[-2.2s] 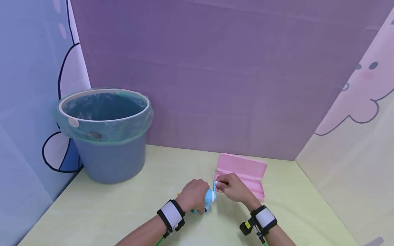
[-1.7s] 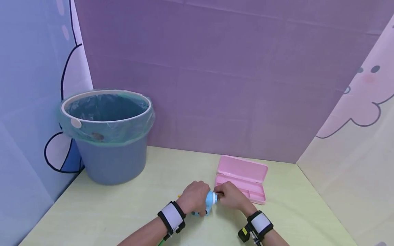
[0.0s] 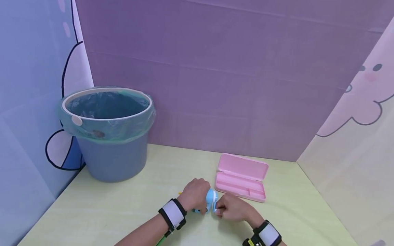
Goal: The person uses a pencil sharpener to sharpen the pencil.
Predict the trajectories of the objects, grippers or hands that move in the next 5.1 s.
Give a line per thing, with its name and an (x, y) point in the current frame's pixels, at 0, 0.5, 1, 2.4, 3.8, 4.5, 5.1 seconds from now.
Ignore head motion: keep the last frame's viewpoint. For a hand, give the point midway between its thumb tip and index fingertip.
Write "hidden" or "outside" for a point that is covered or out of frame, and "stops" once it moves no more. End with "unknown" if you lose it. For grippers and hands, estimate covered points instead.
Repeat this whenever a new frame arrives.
right hand: (218, 209) (218, 209) (220, 206) (220, 188) (215, 191) (217, 201) (216, 207)

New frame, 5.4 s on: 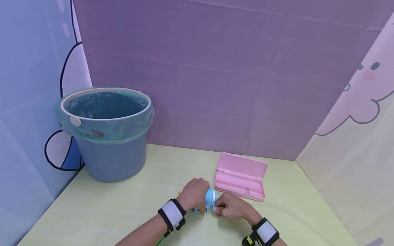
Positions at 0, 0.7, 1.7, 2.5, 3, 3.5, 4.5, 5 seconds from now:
right hand: (214, 208) (216, 210) (218, 201) (219, 191) (220, 186) (216, 184) (218, 204) (213, 201)

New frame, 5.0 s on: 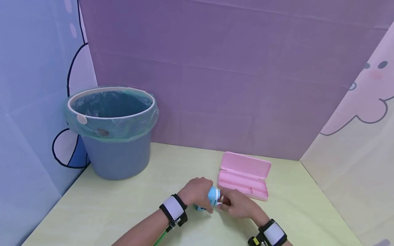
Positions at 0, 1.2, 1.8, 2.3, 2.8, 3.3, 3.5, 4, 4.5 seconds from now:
short red pencil: hidden (193, 193) (191, 192) (190, 192) (189, 193) (180, 190) (180, 188) (185, 165) (199, 162)
left hand: (208, 198) (191, 189) (188, 188) (185, 189) (184, 189) (173, 188) (173, 186) (184, 170) (199, 166)
right hand: (216, 200) (199, 191) (200, 191) (199, 190) (200, 191) (200, 191) (200, 191) (200, 183) (203, 163)

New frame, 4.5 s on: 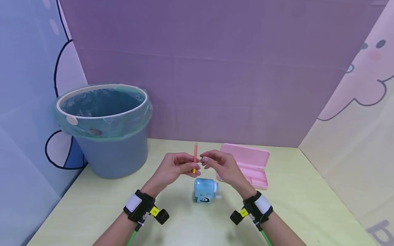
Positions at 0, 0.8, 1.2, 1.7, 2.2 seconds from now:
short red pencil: (196, 156) (209, 158) (222, 150) (245, 159) (242, 169)
left hand: (196, 161) (201, 164) (190, 160) (186, 159) (184, 173)
right hand: (200, 157) (206, 155) (219, 150) (239, 158) (238, 168)

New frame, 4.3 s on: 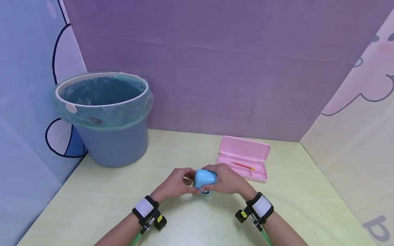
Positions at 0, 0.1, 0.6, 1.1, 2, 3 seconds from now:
blue hand-crank pencil sharpener: (206, 181) (207, 179) (207, 178) (209, 178) (209, 174) (216, 172)
clear shavings drawer: (196, 184) (197, 183) (195, 182) (196, 181) (194, 177) (175, 154)
left hand: (199, 180) (199, 180) (197, 180) (198, 180) (195, 176) (169, 154)
right hand: (199, 179) (200, 178) (200, 177) (201, 176) (202, 174) (209, 170)

